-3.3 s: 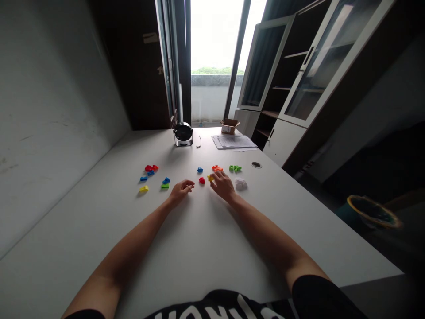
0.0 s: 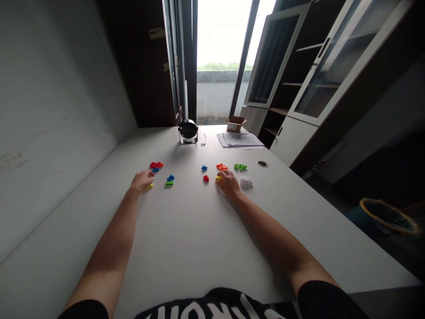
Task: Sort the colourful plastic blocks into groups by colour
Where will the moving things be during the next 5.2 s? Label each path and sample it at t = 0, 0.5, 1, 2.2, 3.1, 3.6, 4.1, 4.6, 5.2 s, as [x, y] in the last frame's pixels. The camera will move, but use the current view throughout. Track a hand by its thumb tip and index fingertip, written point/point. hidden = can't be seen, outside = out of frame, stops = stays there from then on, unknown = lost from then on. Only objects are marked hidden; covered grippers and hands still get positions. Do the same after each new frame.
yellow plastic block: [151, 186] [155, 178] [156, 177] hidden [182, 175] [199, 188] [198, 190] [199, 188] [200, 186]
orange plastic block: [160, 165] [160, 165] [160, 165] [175, 174] stops
red plastic block: [153, 165] [153, 165] [155, 165] [168, 171] stops
blue plastic block: [155, 170] [155, 170] hidden [165, 175] hidden hidden hidden hidden hidden
left hand: [153, 180]/[153, 177] [157, 180]/[156, 176] [159, 169]/[155, 163] [169, 174]/[169, 168] [180, 180]/[182, 174] [196, 191]/[199, 186] [197, 192]/[201, 188] [195, 187]/[197, 186] [198, 190]/[197, 185]
right hand: [219, 179]/[217, 176] [219, 179]/[216, 176] [216, 178]/[213, 178] [198, 197]/[196, 199] [199, 194]/[198, 196] [205, 186]/[204, 187] [199, 190]/[201, 192] [201, 191]/[200, 188] [200, 189]/[201, 185]

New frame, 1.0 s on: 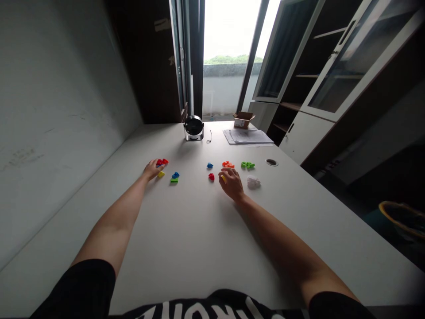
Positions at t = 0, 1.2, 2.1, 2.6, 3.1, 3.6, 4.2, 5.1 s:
yellow plastic block: [161, 175] hidden [186, 173] [204, 186] [203, 189] [203, 187] stops
orange plastic block: [165, 162] [180, 171] stops
red plastic block: [159, 162] [173, 168] stops
left hand: [164, 166]/[160, 160] [174, 171]/[173, 165] [184, 178]/[186, 171] [200, 189]/[204, 184] [201, 191]/[206, 186] [200, 185]/[202, 184] [203, 188]/[202, 183] [203, 188]/[202, 185]
right hand: [221, 176]/[219, 176] [203, 196]/[200, 197] [204, 192]/[203, 194] [210, 184]/[209, 185] [204, 189]/[206, 190] [206, 189]/[205, 186] stops

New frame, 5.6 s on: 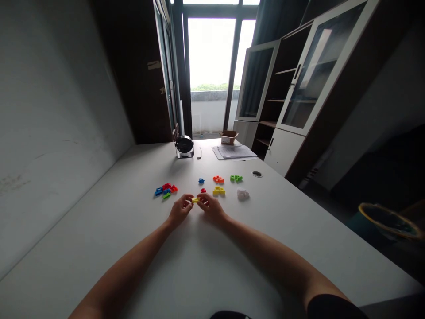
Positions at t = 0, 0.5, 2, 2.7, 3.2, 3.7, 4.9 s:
yellow plastic block: [195, 199] [196, 201] [196, 201] [196, 201] [196, 202] [221, 188] hidden
left hand: [194, 203]/[194, 198] [195, 203]/[196, 198] [195, 204]/[195, 200] [195, 206]/[195, 201] [195, 204]/[195, 200] [192, 205]/[194, 201] [168, 195]/[169, 192]
right hand: [198, 203]/[197, 198] [198, 205]/[197, 200] [198, 204]/[198, 202] [198, 203]/[199, 203] [199, 205]/[199, 203] [221, 188]/[218, 187] [220, 189]/[217, 190]

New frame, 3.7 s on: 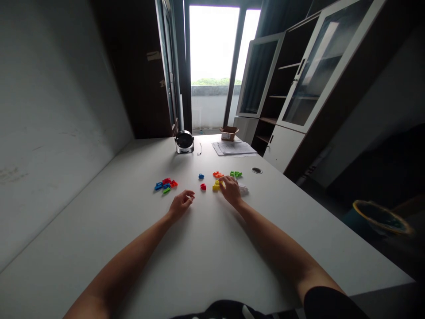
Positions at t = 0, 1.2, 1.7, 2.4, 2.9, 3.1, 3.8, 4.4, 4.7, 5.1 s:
green plastic block: [166, 191] [167, 191] [169, 189] [194, 199] stops
left hand: [192, 199]/[195, 196] [168, 190]/[169, 187] [169, 192]/[170, 190] [191, 199]/[195, 195] [196, 200]/[196, 200] [196, 200]/[197, 199] [194, 199]/[196, 197] [195, 201]/[196, 200] [195, 200]/[196, 199] [194, 201]/[196, 196]
right hand: [221, 183]/[218, 182] [220, 185]/[217, 185] [212, 191]/[208, 192] [200, 198]/[199, 200] stops

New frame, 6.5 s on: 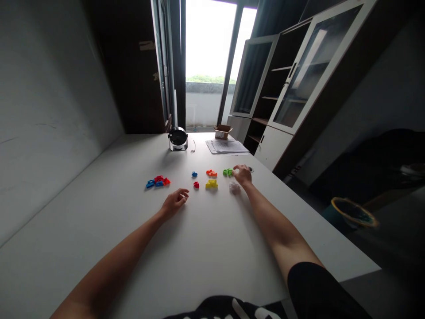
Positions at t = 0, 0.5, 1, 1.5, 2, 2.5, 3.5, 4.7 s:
orange plastic block: [167, 182] [167, 182] [167, 182] [167, 182] [167, 183] [172, 191] [184, 194] [187, 193]
left hand: [186, 199]/[189, 193] [187, 199]/[190, 195] [187, 199]/[191, 196] [186, 197]/[189, 196] [168, 190]/[170, 184] [172, 191]/[173, 186] [182, 196]/[185, 195] [184, 195]/[184, 192]
right hand: [234, 171]/[234, 170] [233, 171]/[232, 170] [233, 173]/[232, 171] [232, 170]/[232, 168] [197, 187]/[195, 189] [187, 200]/[185, 201] [188, 196]/[188, 196] [188, 195]/[187, 192]

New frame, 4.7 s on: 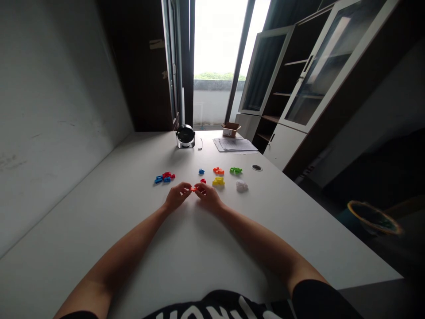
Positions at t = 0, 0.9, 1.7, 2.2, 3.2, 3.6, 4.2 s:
orange plastic block: [194, 189] [221, 168] [219, 167] hidden hidden hidden hidden
red plastic block: [166, 175] [166, 175] [166, 175] [166, 175] [167, 174] [168, 174] [178, 181]
red plastic block: [172, 176] [172, 176] [172, 176] [172, 176] [175, 176] [181, 178] [181, 178]
left hand: [191, 191]/[191, 189] [189, 190]/[191, 185] [188, 189]/[191, 187] [178, 184]/[181, 182] [176, 186]/[179, 180] [170, 180]/[170, 175] [178, 183]/[180, 181]
right hand: [195, 191]/[194, 188] [224, 168]/[221, 167] [221, 169]/[218, 167] [219, 167]/[215, 169] [196, 200]/[193, 200] stops

